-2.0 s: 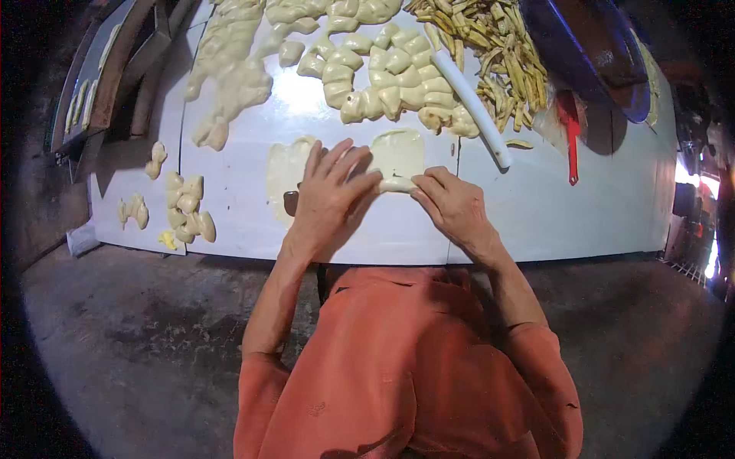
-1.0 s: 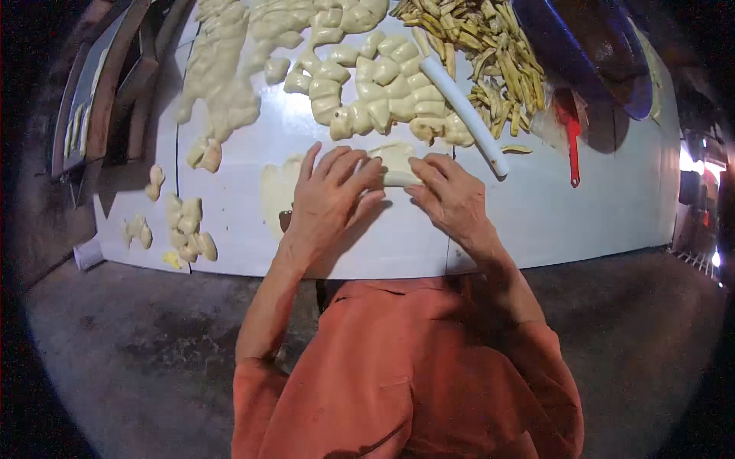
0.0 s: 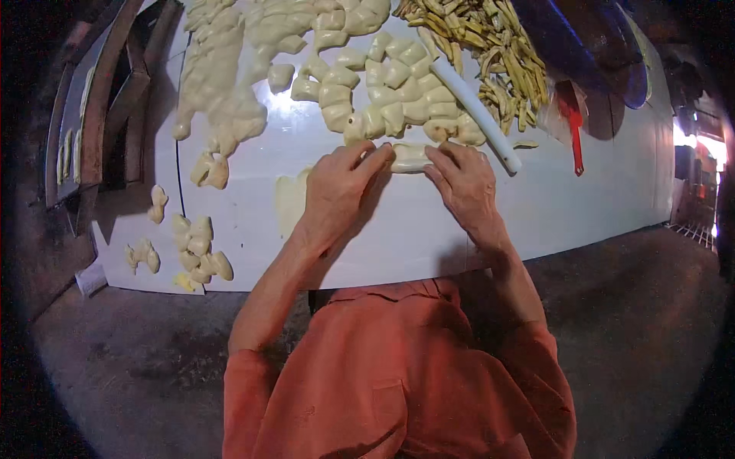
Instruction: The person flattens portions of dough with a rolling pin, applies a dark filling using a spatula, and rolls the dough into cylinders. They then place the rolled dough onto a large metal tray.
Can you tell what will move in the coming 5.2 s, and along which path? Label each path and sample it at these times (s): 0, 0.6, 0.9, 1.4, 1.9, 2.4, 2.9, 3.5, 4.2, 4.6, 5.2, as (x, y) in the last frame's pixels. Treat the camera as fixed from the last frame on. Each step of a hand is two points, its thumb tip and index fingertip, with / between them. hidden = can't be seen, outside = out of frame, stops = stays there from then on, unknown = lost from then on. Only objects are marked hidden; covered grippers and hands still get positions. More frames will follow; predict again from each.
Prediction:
filled dough roll: (409, 160) (407, 148) (408, 146) (433, 213) (428, 217) stops
filled dough roll: (292, 202) (292, 202) (292, 202) (292, 202) (292, 202) (292, 202) (292, 202) (292, 202) (292, 202) (309, 217) (307, 213)
yellow banana strip: hidden hidden hidden hidden hidden hidden hidden (502, 38) (317, 233) (328, 230) hidden
left hand: (384, 169)/(387, 152) (384, 158)/(389, 139) (394, 156)/(389, 143) (411, 224)/(416, 207) (362, 226)/(357, 206) (348, 225)/(342, 209) (346, 231)/(341, 215) (314, 254)/(304, 241) (310, 265)/(302, 254) (316, 257)/(313, 248) (281, 229)/(283, 217)
right hand: (427, 171)/(427, 151) (427, 151)/(425, 128) (421, 150)/(424, 133) (442, 218)/(441, 201) (477, 38)/(482, 25) (508, 36)/(501, 47) (509, 71)/(511, 62) (519, 38)/(510, 37) (341, 242)/(330, 233) (346, 247)/(340, 240) (353, 215)/(346, 207)

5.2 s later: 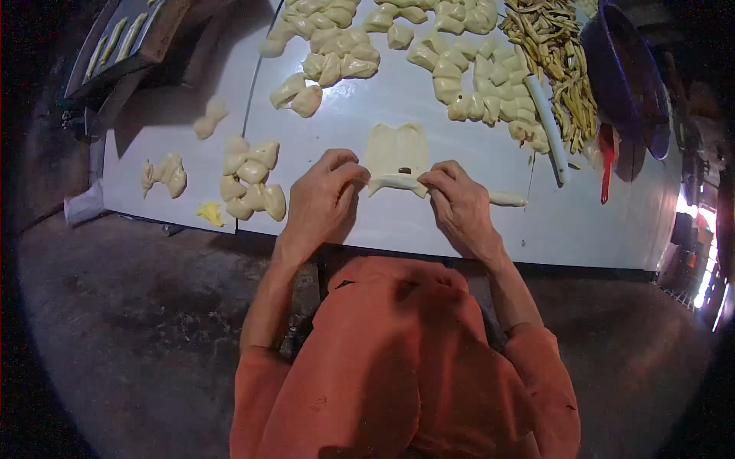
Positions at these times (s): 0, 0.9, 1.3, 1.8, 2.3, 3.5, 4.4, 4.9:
filled dough roll: (500, 199) (500, 199) (500, 199) (500, 199) (500, 199) (500, 199) (502, 188) (501, 175)
filled dough roll: (397, 166) (399, 162) (401, 155) (397, 147) (401, 141) (423, 121) (494, 165) (494, 165)
left hand: (354, 179)/(360, 167) (385, 182)/(385, 165) (380, 178)/(383, 162) (376, 158)/(379, 141) (383, 155)/(387, 140) (397, 127)/(395, 118) (480, 197)/(484, 182) (463, 173)/(467, 165)
right hand: (431, 183)/(426, 174) (418, 186)/(421, 170) (427, 168)/(432, 154) (424, 162)/(421, 144) (420, 156)/(420, 138) (446, 128)/(444, 119) (507, 201)/(510, 185) (508, 189)/(511, 176)

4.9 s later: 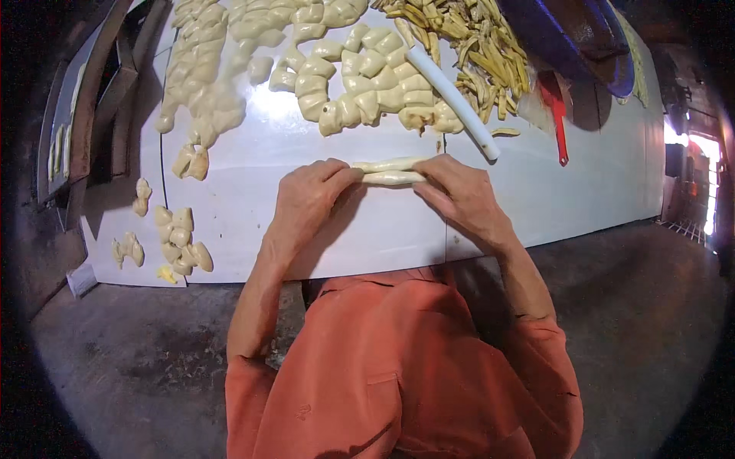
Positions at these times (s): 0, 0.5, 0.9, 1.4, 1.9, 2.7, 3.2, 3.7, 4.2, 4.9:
filled dough roll: (390, 179) (396, 174) (385, 186) (106, 150) (55, 101) hidden hidden hidden (67, 99) (67, 99)
filled dough roll: (388, 165) (393, 162) (395, 172) (137, 119) (66, 91) hidden hidden hidden (64, 98) (64, 98)
left hand: (359, 184)/(359, 175) (361, 180)/(366, 153) (359, 182)/(355, 175) (132, 167)/(125, 150) (71, 102)/(72, 101) (54, 119)/(51, 117) (100, 282)/(96, 274) (136, 296)/(128, 285) (140, 263)/(130, 242) (149, 265)/(141, 245)
right hand: (420, 185)/(420, 169) (419, 182)/(416, 148) (419, 178)/(418, 159) (188, 88)/(177, 72) (76, 65)/(77, 61) unknown

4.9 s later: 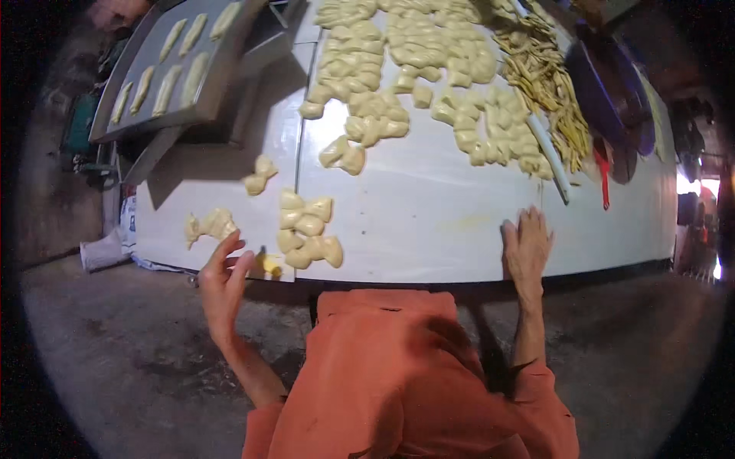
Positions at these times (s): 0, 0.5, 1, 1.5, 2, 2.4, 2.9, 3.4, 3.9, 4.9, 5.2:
white rolling pin: (550, 158) (550, 158) (550, 158) (550, 158) (550, 158) (550, 158) (550, 151) (460, 217) (432, 197) (430, 259) (432, 244)
pale dough portion: (265, 168) (265, 168) (276, 171) (330, 182) (425, 227) (424, 226) (424, 226) (427, 230) (431, 218) (425, 222) (429, 224)
left hand: (250, 249)/(239, 227) (249, 216)/(239, 202) (269, 184)/(261, 171) (272, 178)/(265, 162) (387, 246)/(384, 210) (422, 268)/(416, 220) (441, 282)/(432, 237) (421, 271)/(401, 231) (410, 164)/(396, 130) (416, 260)/(399, 224) (415, 249)/(396, 213)
right hand: (498, 224)/(516, 205) (319, 171)/(323, 148) (272, 178)/(278, 164) (327, 196)/(323, 182) (426, 225)/(432, 210) (421, 266)/(431, 218) (547, 169)/(559, 154) (479, 232)/(481, 203) (445, 167)/(455, 135) (443, 270)/(438, 242) (446, 248)/(447, 215)

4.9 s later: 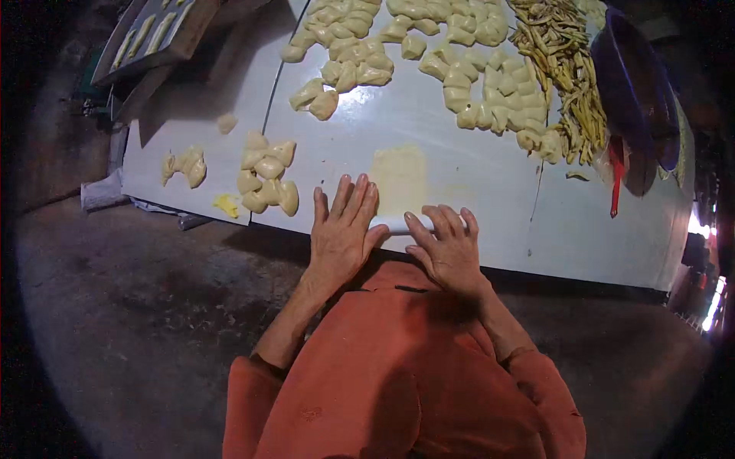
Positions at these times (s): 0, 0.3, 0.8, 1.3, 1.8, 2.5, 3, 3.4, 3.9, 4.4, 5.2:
white rolling pin: (396, 225) (400, 208) (408, 145) (464, 113) (455, 124) (456, 125) (456, 125) (456, 125) (456, 125) (456, 125) (489, 163)
pale dough portion: (170, 165) (170, 165) (170, 165) (170, 165) (170, 165) (174, 166) (173, 122) (445, 172) (482, 202) (480, 203) (487, 207)
left hand: (384, 224)/(370, 181) (384, 211)/(366, 168) (384, 86)/(365, 49) (378, 125)/(377, 90) (395, 177)/(380, 127) (181, 184)/(158, 174) (191, 164)/(180, 155) (223, 162)/(216, 144) (459, 238)/(469, 209) (470, 243)/(473, 199) (471, 235)/(471, 194)
right hand: (413, 241)/(410, 208) (419, 217)/(424, 179) (437, 105)/(457, 73) (459, 129)/(466, 101) (402, 144)/(405, 120) (175, 163)/(172, 148) (175, 101)/(173, 109) (431, 174)/(434, 165) (473, 230)/(486, 189) (474, 240)/(482, 195) (516, 190)/(522, 163)

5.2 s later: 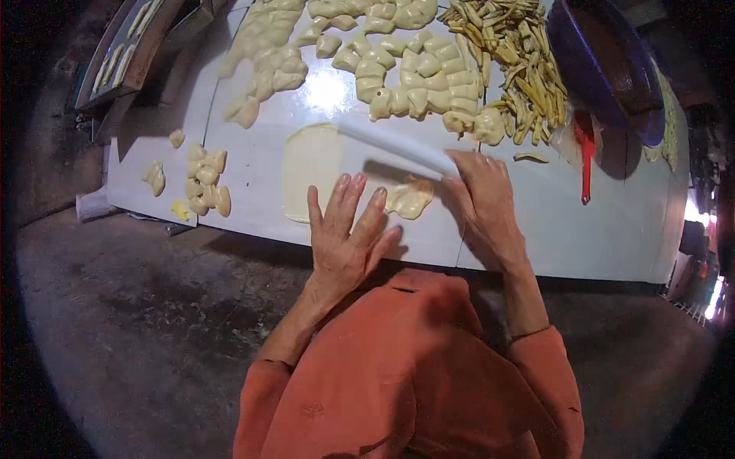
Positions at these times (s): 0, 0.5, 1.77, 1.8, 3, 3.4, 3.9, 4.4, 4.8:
white rolling pin: (408, 150) (419, 162) (423, 212) (421, 207) (486, 100) stops
pale dough portion: (409, 197) (416, 185) (415, 187) (413, 189) (419, 183) (416, 182) (411, 181) stops
left hand: (396, 229)/(385, 185) (403, 115)/(380, 75) (405, 229)/(390, 185) (401, 218)/(385, 176) (421, 180)/(411, 132) (421, 181)/(399, 130) (411, 259)/(397, 203) (402, 264)/(394, 211) (406, 218)/(391, 166)
right hand: (445, 177)/(450, 148) (444, 135)/(462, 102) (445, 227)/(448, 197) (443, 219)/(448, 185) (402, 178)/(418, 124) (412, 177)/(433, 129) (407, 252)/(421, 197) (406, 258)/(415, 211) (525, 178)/(541, 162)

